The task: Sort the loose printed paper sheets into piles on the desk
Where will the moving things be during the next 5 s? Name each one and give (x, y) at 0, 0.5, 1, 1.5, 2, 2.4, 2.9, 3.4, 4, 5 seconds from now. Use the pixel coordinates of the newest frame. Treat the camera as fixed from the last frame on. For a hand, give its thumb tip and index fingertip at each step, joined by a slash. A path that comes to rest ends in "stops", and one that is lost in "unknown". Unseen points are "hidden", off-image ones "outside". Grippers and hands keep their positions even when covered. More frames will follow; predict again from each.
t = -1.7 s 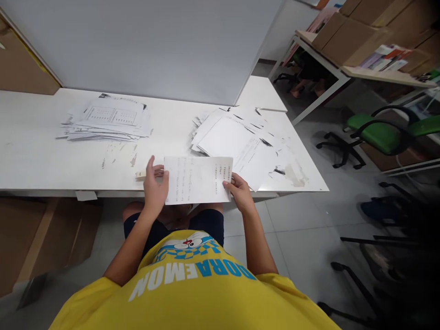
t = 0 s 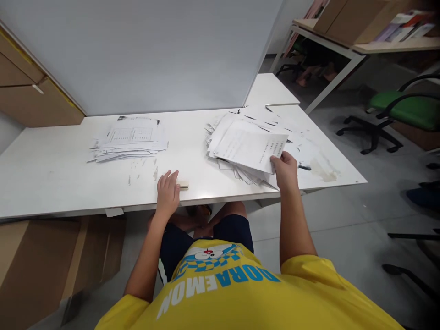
sheets printed with two tables: (131, 134) (136, 130) (139, 120) (217, 183) (232, 172) (230, 179) (222, 193) (221, 192) (211, 194) (250, 149)
left hand: (178, 184)/(179, 171) (135, 143)/(135, 133) (131, 129)/(128, 127) (208, 196)/(213, 193) (211, 172)/(188, 155) (184, 172)/(178, 159) (183, 186)/(181, 170) (181, 186)/(182, 173) (174, 188)/(184, 173) (150, 140)/(144, 129)
right hand: (270, 156)/(270, 151) (287, 178)/(299, 170) (321, 200)/(318, 193) (237, 176)/(226, 177) (251, 173)/(244, 174) (245, 182)/(242, 180) (236, 196)/(233, 192) (236, 194)/(232, 192) (226, 188)/(225, 187) (267, 153)/(284, 136)

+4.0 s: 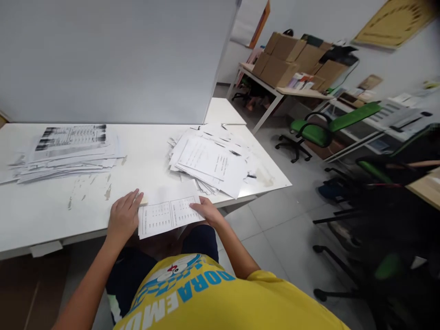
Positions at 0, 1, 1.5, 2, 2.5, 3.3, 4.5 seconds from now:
sheets printed with two tables: (170, 214) (205, 169) stops
blank-faced white sheets: hidden hidden hidden hidden (104, 144) (142, 210) (196, 197)
printed sheets with black smudged edges: (72, 138) (72, 138) (72, 138) (88, 142) (92, 148) (99, 159) (99, 159)
left hand: (133, 211)/(145, 192) (104, 158)/(98, 146) (102, 150)/(92, 150) (93, 150)/(91, 158) (80, 151)/(76, 148) (150, 234)/(159, 222) (166, 207)/(147, 189)
right hand: (189, 205)/(188, 203) (224, 168)/(235, 154) (230, 185)/(237, 173) (232, 195)/(235, 185) (227, 199)/(226, 188) (165, 205)/(162, 200) (213, 193)/(212, 187)

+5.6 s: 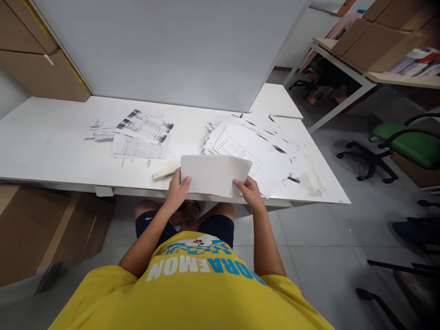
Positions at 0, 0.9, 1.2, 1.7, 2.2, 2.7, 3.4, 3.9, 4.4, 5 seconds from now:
blank-faced white sheets: (214, 175) (209, 182) (208, 187) (200, 188) (199, 188) (246, 153) (238, 152) stops
printed sheets with black smudged edges: (145, 127) (145, 127) (145, 127) (145, 127) (145, 127) (145, 127) (143, 128) (141, 142) (141, 144) (140, 132)
cream stapler: (164, 173) (176, 172) (176, 172) hidden hidden hidden (165, 175) stops
left hand: (188, 177)/(186, 168) (176, 171)/(181, 164) (174, 174)/(179, 161) (177, 177)/(181, 167) (178, 178)/(182, 167) (178, 179)/(182, 167) (133, 156)/(113, 148) (133, 153)/(112, 145) (127, 153)/(100, 142) (135, 139)/(128, 133)
right hand: (234, 180)/(232, 179) (229, 184)/(227, 181) (226, 186)/(225, 186) (217, 188)/(216, 187) (218, 187)/(216, 185) (257, 163)/(259, 161) (163, 133)/(172, 123) (163, 139)/(165, 130) (160, 143)/(165, 130) (162, 130)/(167, 123)

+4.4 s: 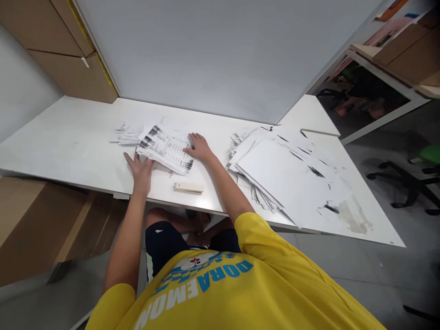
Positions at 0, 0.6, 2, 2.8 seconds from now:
printed sheets with black smudged edges: (165, 149) (165, 137) (190, 144) (174, 98)
left hand: (152, 159)/(125, 145) (159, 144)/(152, 136) (179, 142)/(172, 130) (161, 114)/(145, 98)
right hand: (182, 149)/(188, 135) (187, 136)/(191, 128) (211, 137)/(207, 136) (219, 130)/(204, 131)

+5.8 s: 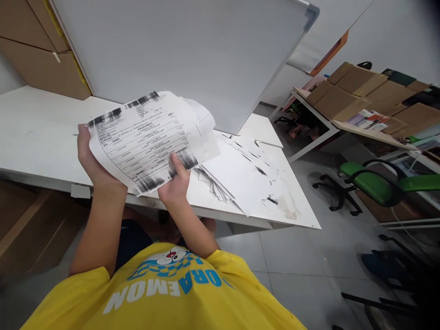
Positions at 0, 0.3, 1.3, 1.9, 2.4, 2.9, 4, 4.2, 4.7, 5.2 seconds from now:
printed sheets with black smudged edges: (143, 142) (150, 149) (157, 174) (167, 213) (165, 210) (162, 194) (180, 195) (184, 195) (187, 193) (174, 181)
left hand: (83, 125)/(113, 117) (103, 140)/(125, 130) (145, 171)/(143, 165) (152, 209)/(153, 205) (149, 208)/(148, 202) (152, 196)/(147, 188) (160, 190)/(155, 180) (162, 192)/(159, 182) (170, 196)/(162, 179) (167, 193)/(157, 175)

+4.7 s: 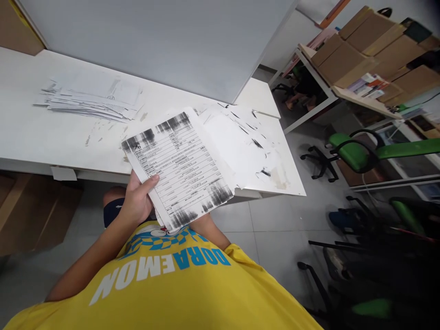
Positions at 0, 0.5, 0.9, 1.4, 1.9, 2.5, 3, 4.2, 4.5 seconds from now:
printed sheets with black smudged edges: (179, 171) (164, 158) (155, 164) (143, 154) (140, 154) (153, 165) (142, 155) (98, 115) (126, 98)
left hand: (160, 175)/(149, 156) (156, 172)/(142, 152) (142, 166)/(131, 150) (132, 160)/(116, 140) (131, 164)/(112, 139) (142, 169)/(129, 147) (137, 167)/(119, 147) (66, 133)/(54, 129) (97, 133)/(93, 123)

